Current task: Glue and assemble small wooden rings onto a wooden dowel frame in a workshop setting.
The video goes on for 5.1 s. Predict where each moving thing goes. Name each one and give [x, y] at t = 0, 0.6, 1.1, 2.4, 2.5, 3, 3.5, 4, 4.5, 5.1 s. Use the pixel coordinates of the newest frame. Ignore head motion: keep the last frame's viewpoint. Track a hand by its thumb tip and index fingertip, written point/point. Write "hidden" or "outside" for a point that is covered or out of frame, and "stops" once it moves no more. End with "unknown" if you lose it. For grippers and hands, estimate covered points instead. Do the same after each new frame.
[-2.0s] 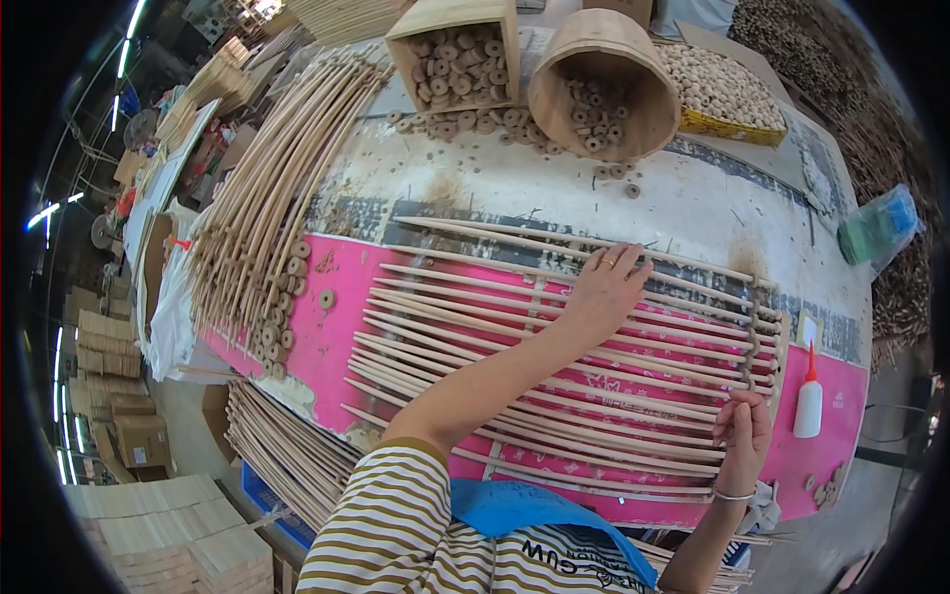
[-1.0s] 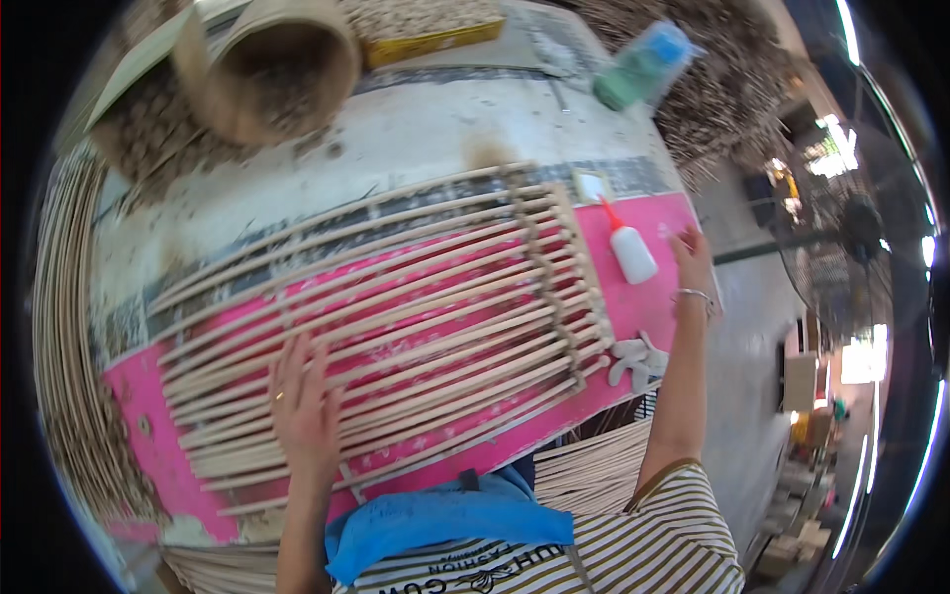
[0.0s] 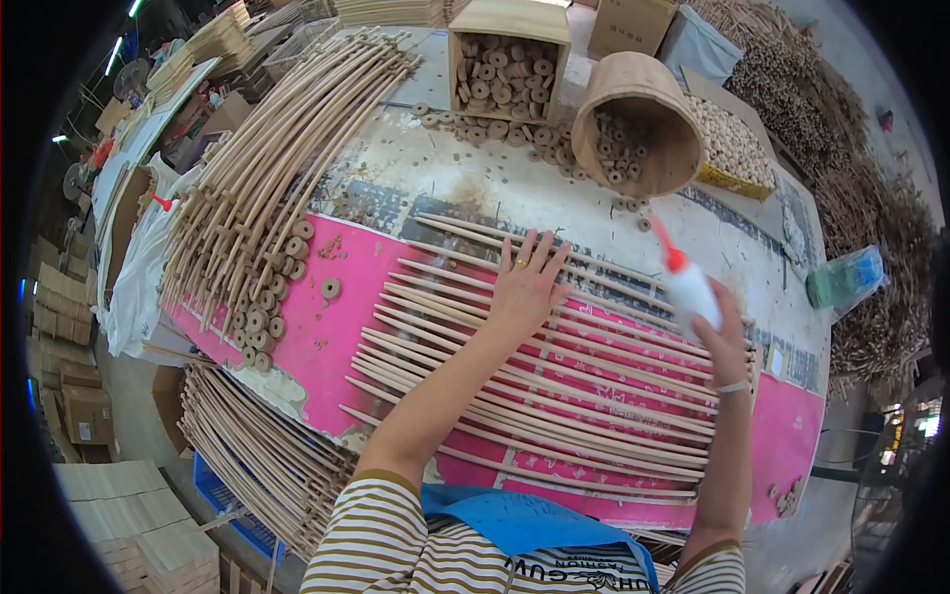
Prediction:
white glue bottle with red nozzle: [690, 293] [517, 219] [513, 221] [509, 228] [512, 231] [503, 244] [495, 261] [497, 263] [494, 274] [484, 282]
left hand: [565, 287]/[563, 246] [574, 293]/[559, 253] [575, 294]/[560, 253] [570, 291]/[563, 265] [569, 295]/[561, 260] [562, 288]/[566, 259] [578, 293]/[573, 248] [582, 294]/[576, 248] [574, 304]/[569, 260] [590, 291]/[577, 246]
right hand: [690, 319]/[702, 278] [547, 251]/[545, 208] [548, 252]/[540, 212] [541, 261]/[531, 221] [544, 265]/[534, 223] [534, 278]/[525, 235] [529, 291]/[516, 250] [531, 295]/[519, 250] [528, 304]/[513, 264] [522, 308]/[500, 273]

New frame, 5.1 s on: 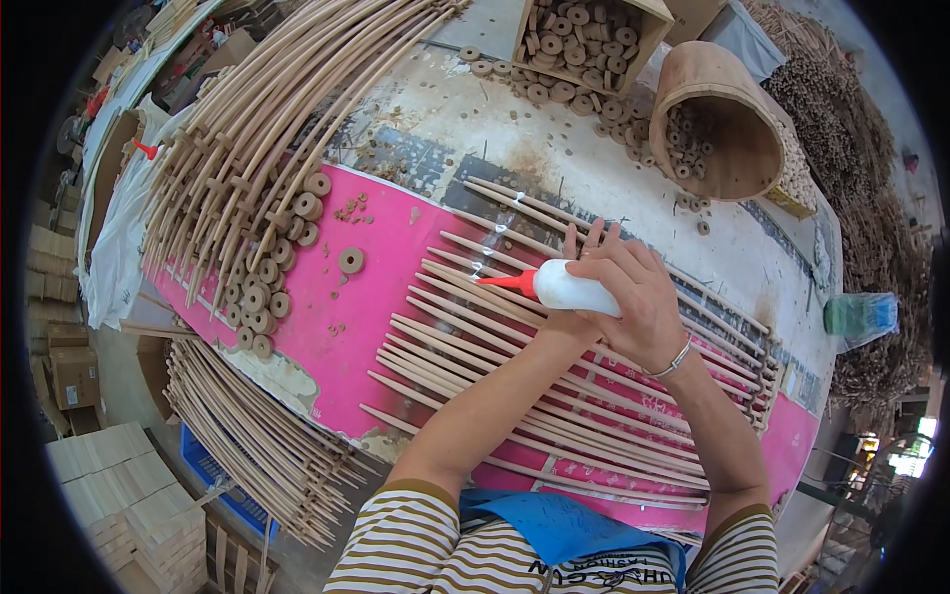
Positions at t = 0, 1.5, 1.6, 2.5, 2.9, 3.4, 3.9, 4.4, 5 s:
white glue bottle with red nozzle: [567, 287] [553, 308] [553, 308] [551, 318] [532, 326] [527, 331] [546, 333] [534, 358] [535, 366]
left hand: [643, 291]/[638, 241] [635, 291]/[633, 240] [637, 291]/[633, 241] [639, 292]/[633, 242] [635, 290]/[629, 238] [635, 291]/[627, 240] [628, 300]/[623, 248] [562, 472]/[579, 432] [547, 466]/[566, 432]
right hand: [586, 309]/[575, 270] [576, 327]/[563, 291] [576, 327]/[562, 292] [577, 335]/[558, 300] [563, 335]/[534, 312] [556, 342]/[530, 316] [569, 348]/[553, 315] [552, 376]/[540, 347] [553, 382]/[542, 354]

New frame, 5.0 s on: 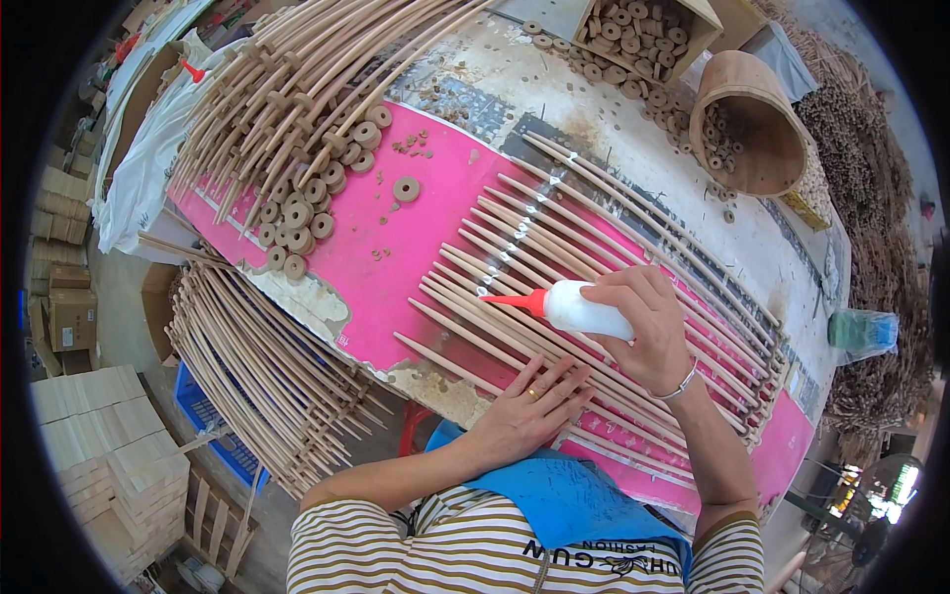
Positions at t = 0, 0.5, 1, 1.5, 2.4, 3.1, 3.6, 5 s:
white glue bottle with red nozzle: [579, 307] [573, 313] [568, 317] [563, 324] [550, 345] [559, 358] [778, 436] [784, 431]
left hand: [568, 423]/[592, 388] [568, 422]/[591, 388] [568, 423]/[593, 388] [567, 423]/[590, 387] [564, 426]/[590, 391] [548, 422]/[562, 398] [537, 405]/[565, 380] [657, 122]/[663, 107]
right hand: [592, 328]/[590, 294] [588, 332]/[581, 300] [582, 339]/[577, 306] [579, 348]/[573, 313] [571, 365]/[560, 332] [564, 379]/[559, 341] [767, 437]/[784, 441] [741, 426]/[753, 414]

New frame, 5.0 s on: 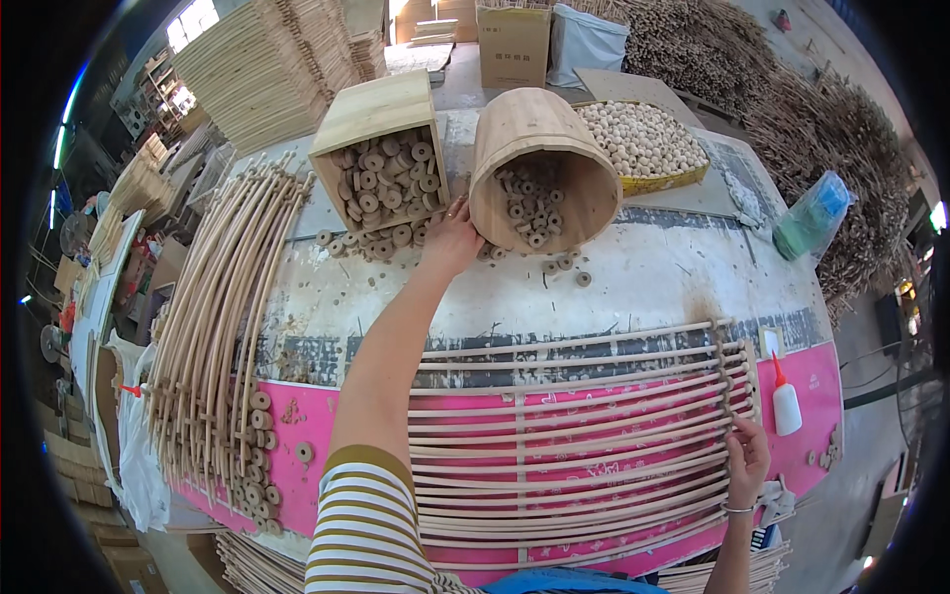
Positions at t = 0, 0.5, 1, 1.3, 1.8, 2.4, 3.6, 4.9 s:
long tapered wooden dowel: [557, 343] [557, 343] [557, 343] [557, 343] [540, 342] [534, 333] [568, 329] [551, 336]
handful of wooden rings: [433, 232] [405, 291] [368, 315] [346, 330] stops
small wooden ring: hidden hidden hidden hidden [334, 347] [343, 334] [400, 328] [408, 340]
left hand: [479, 232]/[479, 211] [420, 292]/[418, 273] [389, 291]/[384, 262] [385, 279]/[391, 262] [331, 348]/[329, 338] [351, 335]/[347, 323] [377, 342]/[375, 316] [402, 353]/[397, 327]
right hand: [731, 441]/[738, 422] [708, 417]/[708, 397] [663, 405]/[657, 386] [658, 368]/[651, 349] [609, 346]/[604, 333] [618, 340]/[614, 332] [595, 333]/[599, 325] [603, 339]/[607, 332]

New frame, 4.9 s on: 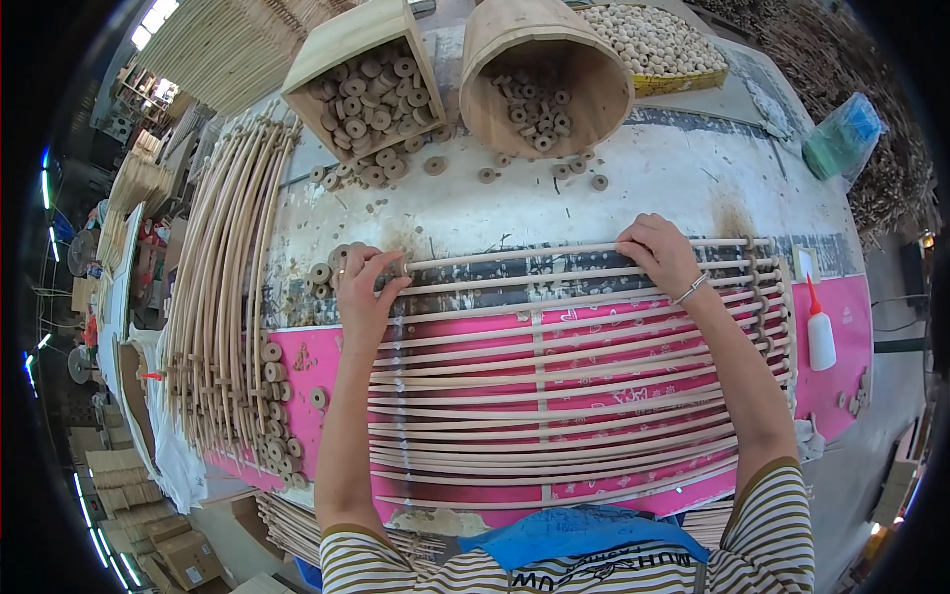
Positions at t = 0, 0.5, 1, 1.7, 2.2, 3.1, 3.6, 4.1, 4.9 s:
long tapered wooden dowel: [564, 276] [564, 276] [564, 276] [555, 274] [550, 262] [544, 264] [545, 260] stops
small wooden ring: hidden hidden hidden [350, 275] [336, 285] [354, 289] [376, 279] [394, 285] [401, 280]
left hand: [404, 283]/[395, 256] [404, 283]/[395, 257] [394, 279]/[382, 251] [353, 287]/[347, 262] [332, 295]/[335, 275] [351, 287]/[355, 282] [352, 299]/[356, 301] [391, 305]/[382, 273] [362, 271]/[350, 244]
right hand: [621, 251]/[625, 243] [621, 250]/[627, 243] [627, 250]/[630, 239] [628, 277]/[625, 266] [635, 266]/[631, 255] [605, 269]/[610, 256] [614, 262]/[617, 256] [622, 267]/[624, 259] [621, 258]/[625, 249]

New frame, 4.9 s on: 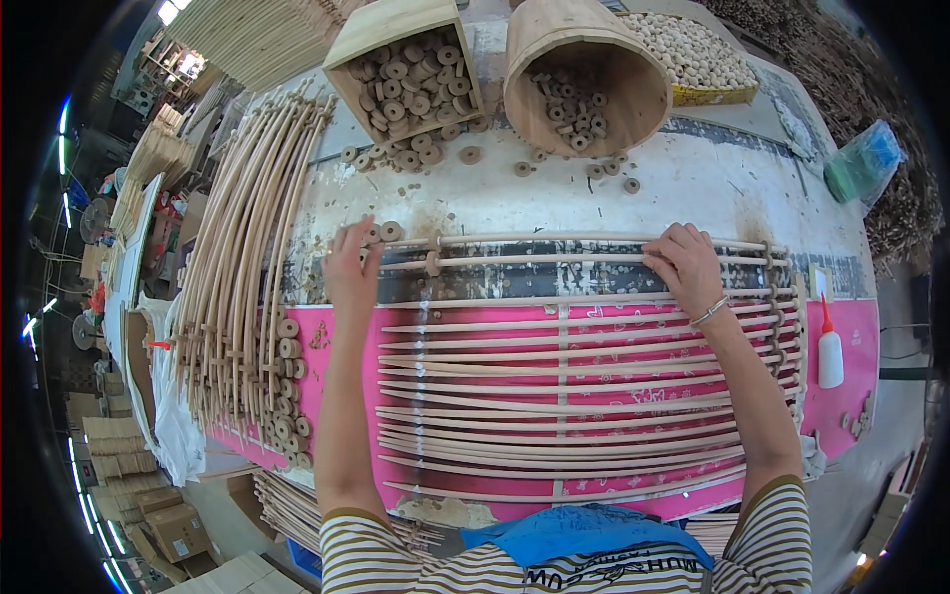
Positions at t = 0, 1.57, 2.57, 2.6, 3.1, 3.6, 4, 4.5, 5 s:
long tapered wooden dowel: [576, 300] [575, 280] [593, 278] [597, 276] [588, 272] stops
small wooden ring: hidden [358, 282] [383, 283] [387, 279] [422, 272] [428, 286] [435, 284] stops
small wooden ring: hidden [398, 229] [398, 229] [398, 229] [398, 229] [398, 229] [398, 229] [395, 228] [350, 282]
left hand: [392, 251]/[382, 223] [351, 288]/[364, 280] [383, 281]/[388, 284] [385, 280]/[390, 283] [393, 291]/[386, 287] [426, 304]/[423, 272] [423, 284]/[418, 253] [384, 243]/[399, 217] [353, 293]/[354, 274]
right hand: [650, 261]/[654, 253] [650, 289]/[648, 279] [626, 286]/[630, 274] [626, 284]/[631, 275] [640, 277]/[641, 272] [638, 286]/[643, 279] [641, 281]/[645, 275] [637, 315]/[635, 304] [634, 311]/[637, 307]

